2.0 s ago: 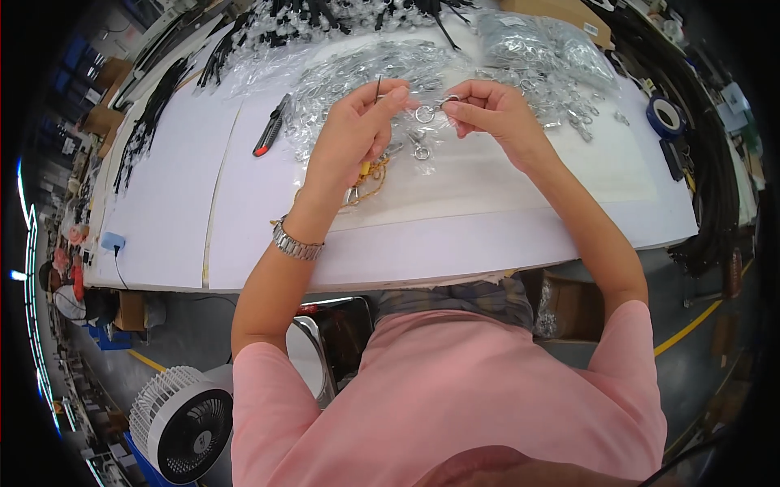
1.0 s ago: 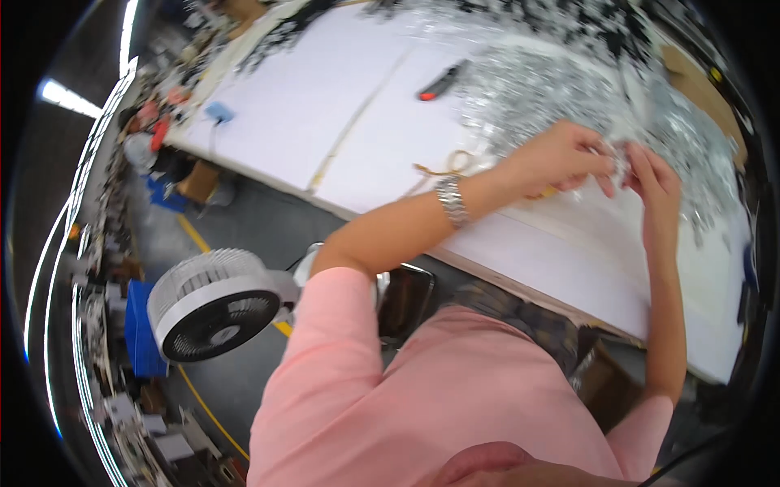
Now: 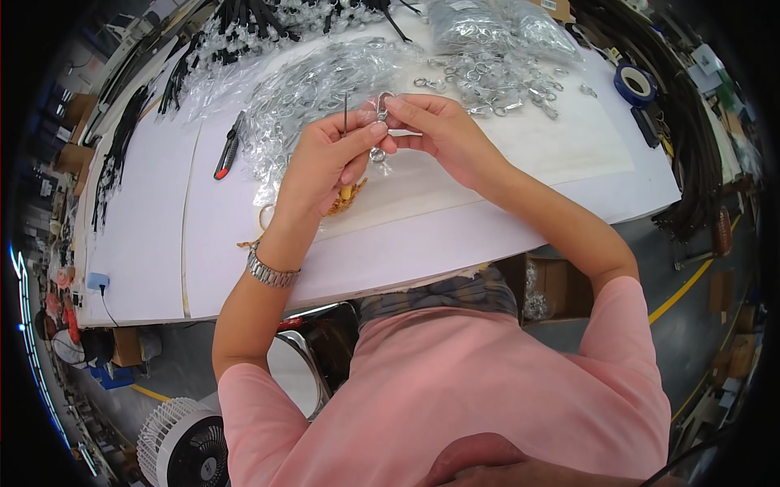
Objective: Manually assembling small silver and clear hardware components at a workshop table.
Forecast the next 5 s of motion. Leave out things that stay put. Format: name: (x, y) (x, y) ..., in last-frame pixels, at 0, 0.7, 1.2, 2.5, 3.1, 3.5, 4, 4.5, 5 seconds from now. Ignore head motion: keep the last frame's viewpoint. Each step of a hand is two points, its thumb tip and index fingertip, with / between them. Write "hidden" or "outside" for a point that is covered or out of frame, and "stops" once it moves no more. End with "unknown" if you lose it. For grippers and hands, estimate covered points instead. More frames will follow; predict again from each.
yellow-handled awl with cord and clasps: (345, 136) (335, 131) (334, 133) (375, 138) (320, 112) (326, 118) (315, 117) (325, 131) (334, 134)
silver snap hook: (383, 110) (383, 139) (384, 142) (392, 131) hidden hidden hidden hidden hidden
small clear plastic bag: (381, 101) (366, 118) (364, 122) (383, 127) hidden hidden hidden hidden hidden
silver snap hook: hidden hidden hidden hidden hidden hidden hidden (371, 131) (387, 135)
small clear plastic bag: hidden hidden hidden hidden hidden hidden hidden (389, 141) (401, 155)
left hand: (379, 125)/(388, 127) (366, 114)/(375, 116) (371, 125)/(373, 128) (381, 138)/(398, 115) (339, 101)/(351, 95) (342, 102)/(356, 106) (332, 104)/(344, 101) (359, 118)/(357, 134) (365, 117)/(365, 126)
right hand: (397, 97)/(375, 110) (383, 123)/(376, 143) (384, 133)/(377, 154) (395, 131)/(399, 150) (470, 98)/(450, 109) (382, 136)/(390, 128) (376, 124)/(385, 115) (380, 123)/(386, 139) (381, 134)/(384, 151)

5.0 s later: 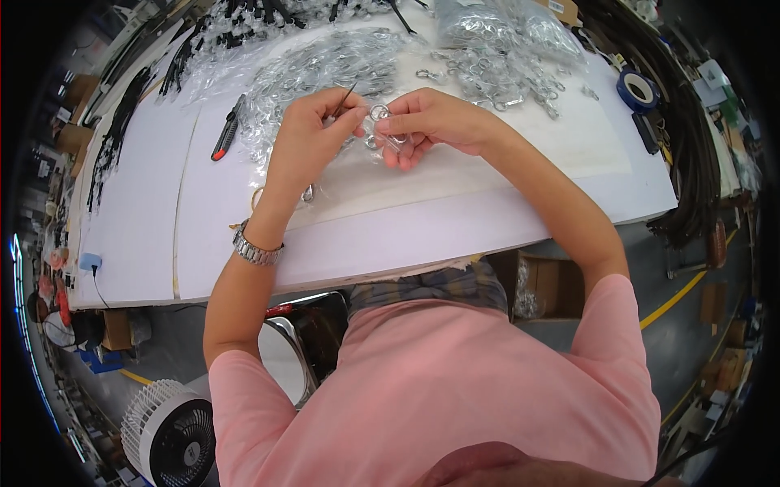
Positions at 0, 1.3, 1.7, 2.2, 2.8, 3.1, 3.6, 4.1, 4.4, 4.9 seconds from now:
yellow-handled awl with cord and clasps: (331, 119) (339, 122) (317, 118) (322, 122) (309, 115) (315, 113) (315, 120) (290, 115) (334, 107) (370, 115)
silver snap hook: (385, 123) (378, 101) (355, 95) (376, 90) (384, 96) (379, 127) (384, 126) (372, 120) (384, 111) (387, 113)
small clear plastic bag: (397, 144) (371, 93) (393, 78) (384, 78) (385, 74) (359, 98) (357, 100) (345, 105) (357, 101) (381, 107)
left hand: (363, 104)/(363, 114) (380, 114)/(386, 107) (352, 97)/(363, 96) (365, 98)/(360, 83) (354, 87)/(366, 81) (360, 96)/(367, 103) (369, 101)/(371, 101) (313, 88)/(331, 82) (346, 107)/(361, 88) (377, 115)/(391, 95)
right hand: (379, 121)/(381, 139) (394, 79)/(375, 99) (418, 58)/(387, 69) (407, 65)/(377, 74) (392, 77)/(375, 73) (371, 105)/(354, 105) (387, 107)/(366, 132) (381, 116)/(374, 129) (395, 116)/(386, 122) (394, 120)/(385, 124)

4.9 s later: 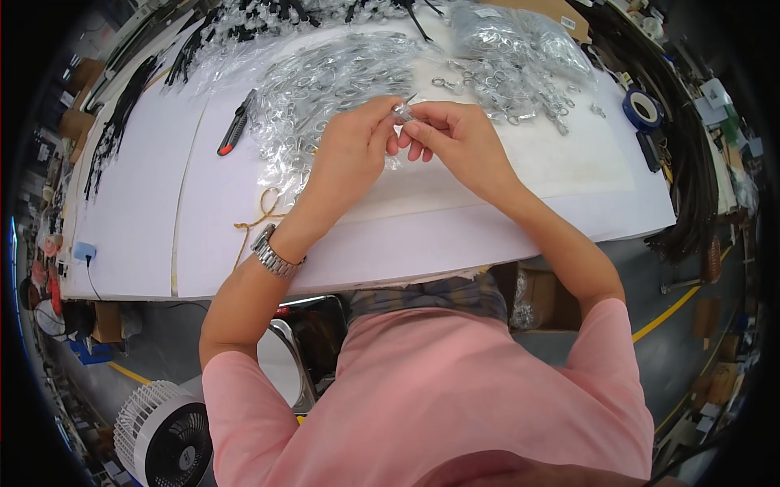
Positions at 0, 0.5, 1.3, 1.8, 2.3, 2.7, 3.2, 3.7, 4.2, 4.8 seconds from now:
yellow-handled awl with cord and clasps: (388, 119) (337, 98) (355, 120) (353, 115) (332, 110) (358, 119) (358, 124) (337, 105) (355, 127) (376, 123)
silver snap hook: (386, 142) (386, 142) (397, 122) (392, 129) (421, 120) (393, 92) (398, 104) (414, 115) (387, 128) (401, 114)
small clear plastic bag: (389, 158) (389, 158) (397, 129) (412, 151) (408, 107) (389, 90) (386, 97) (403, 95) (374, 114) (393, 113)
left hand: (395, 119)/(409, 100) (354, 82)/(366, 86) (386, 111)/(385, 123) (380, 108)/(380, 127) (374, 100)/(377, 105) (400, 109)/(406, 114) (399, 115)/(408, 127) (377, 96)/(385, 109) (383, 117)/(382, 121) (385, 115)/(401, 106)
right hand: (412, 125)/(402, 129) (411, 129)/(423, 112) (406, 129)/(410, 120) (402, 134)/(394, 146) (410, 106)/(400, 117) (410, 81)/(386, 92) (415, 86)/(384, 100) (413, 91)/(397, 112) (388, 137)/(389, 149) (403, 111)/(400, 132)

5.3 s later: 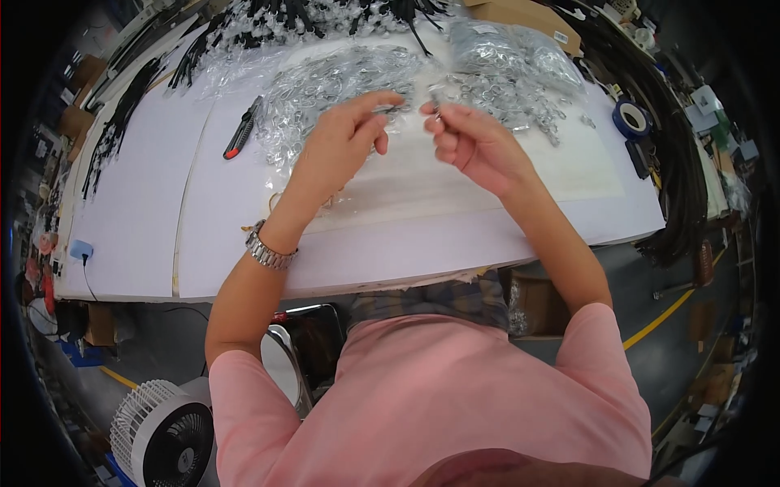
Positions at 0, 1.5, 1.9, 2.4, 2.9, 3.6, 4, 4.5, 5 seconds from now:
yellow-handled awl with cord and clasps: (372, 118) (341, 121) (347, 120) (367, 126) (371, 136) (330, 125) (339, 127) (358, 132) (347, 124)
silver snap hook: hidden (373, 124) (386, 124) (400, 97) (409, 117) (372, 103) (391, 111) (399, 110) (398, 129)
small clear plastic bag: hidden (385, 141) (399, 141) (389, 107) (398, 106) (409, 98) (410, 102) (388, 102) (394, 110)
left hand: (380, 114)/(394, 103) (370, 111)/(357, 129) (376, 109)/(371, 114) (403, 114)/(404, 108) (406, 124)/(415, 135) (375, 106)/(382, 109) (386, 110)/(389, 105) (397, 115)/(394, 99) (388, 106)/(395, 113)
right hand: (441, 114)/(422, 124) (378, 124)/(379, 132) (394, 128)/(391, 145) (400, 97)/(384, 104) (418, 83)/(388, 89) (430, 83)/(404, 90) (426, 84)/(403, 96) (418, 93)/(389, 104) (405, 109)/(388, 131)

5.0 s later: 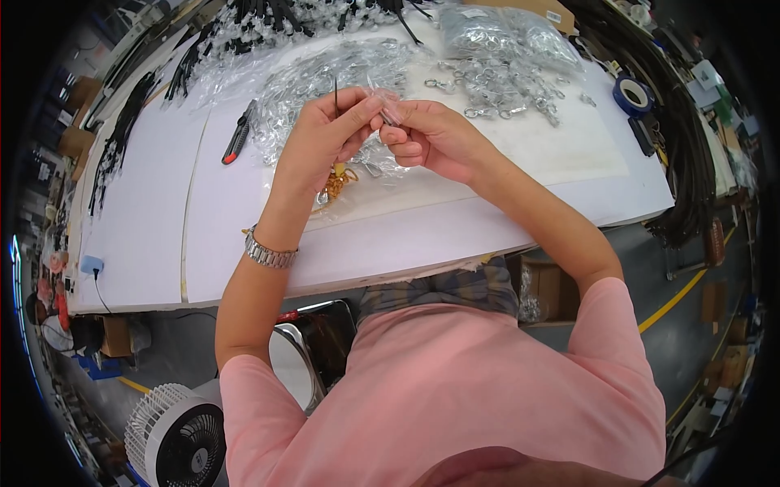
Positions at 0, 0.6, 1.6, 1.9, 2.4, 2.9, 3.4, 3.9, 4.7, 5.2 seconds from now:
yellow-handled awl with cord and clasps: (336, 119) (333, 117) (379, 128) (376, 127) (337, 105) (350, 116) (348, 116) (366, 123) (346, 124) (337, 121)
small clear plastic bag: (383, 101) (370, 103) (389, 118) (395, 113) hidden hidden hidden hidden hidden hidden
silver snap hook: hidden hidden hidden hidden (389, 133) (379, 123) (412, 146) (393, 121) (382, 113) (380, 107)
small clear plastic bag: hidden hidden hidden hidden hidden (389, 143) (392, 141) (389, 102) (402, 96) (404, 92)
left hand: (375, 97)/(385, 104) (374, 105)/(378, 104) (386, 124)/(398, 110) (380, 115)/(391, 103) (349, 85)/(365, 93) (368, 102)/(369, 115) (372, 104)/(370, 117) (397, 115)/(395, 107) (382, 125)/(375, 104) (376, 106)/(378, 108)
right hand: (394, 98)/(378, 122) (395, 117)/(374, 137) (401, 119)/(391, 131) (418, 114)/(402, 121) (404, 125)/(398, 116) (388, 113)/(382, 130) (391, 130)/(387, 142) (399, 89)/(386, 100) (424, 80)/(403, 86) (427, 79)/(407, 83)

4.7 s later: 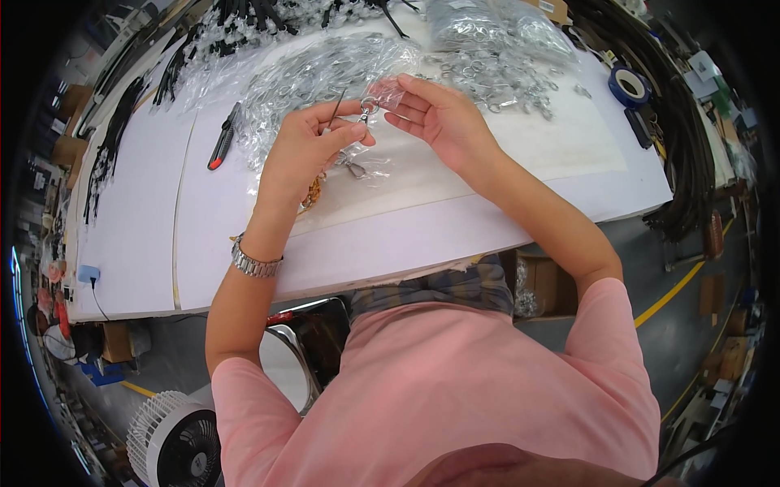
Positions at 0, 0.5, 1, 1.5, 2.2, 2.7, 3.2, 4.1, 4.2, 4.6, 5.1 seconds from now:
yellow-handled awl with cord and clasps: (329, 125) (319, 123) (323, 125) (352, 129) (330, 126) (327, 125) (333, 118) (304, 107) (306, 100) (304, 107) (328, 115)
silver snap hook: (366, 112) (363, 106) (370, 99) (376, 102) (388, 132) (377, 126) (372, 110) hidden hidden hidden hidden
small clear plastic bag: (386, 94) (388, 90) (385, 90) (377, 95) (357, 104) (346, 111) (347, 106) hidden hidden hidden hidden
left hand: (366, 125)/(360, 103) (358, 106)/(362, 107) (360, 106)/(359, 94) (379, 110)/(377, 96) (370, 110)/(370, 110) (366, 116)/(373, 110) (344, 113)/(361, 93) (320, 73)/(335, 75) (317, 66)/(332, 70) (325, 82)/(334, 87) (351, 101)/(350, 113)
right hand: (408, 77)/(387, 83) (411, 75)/(392, 80) (409, 73)/(385, 77) (386, 101)/(374, 104) (378, 107)/(371, 119) (386, 119)/(371, 137) (379, 112)/(375, 122) (468, 82)/(453, 83) (396, 131)/(402, 125) (372, 138)/(379, 139) (359, 121)/(362, 132)

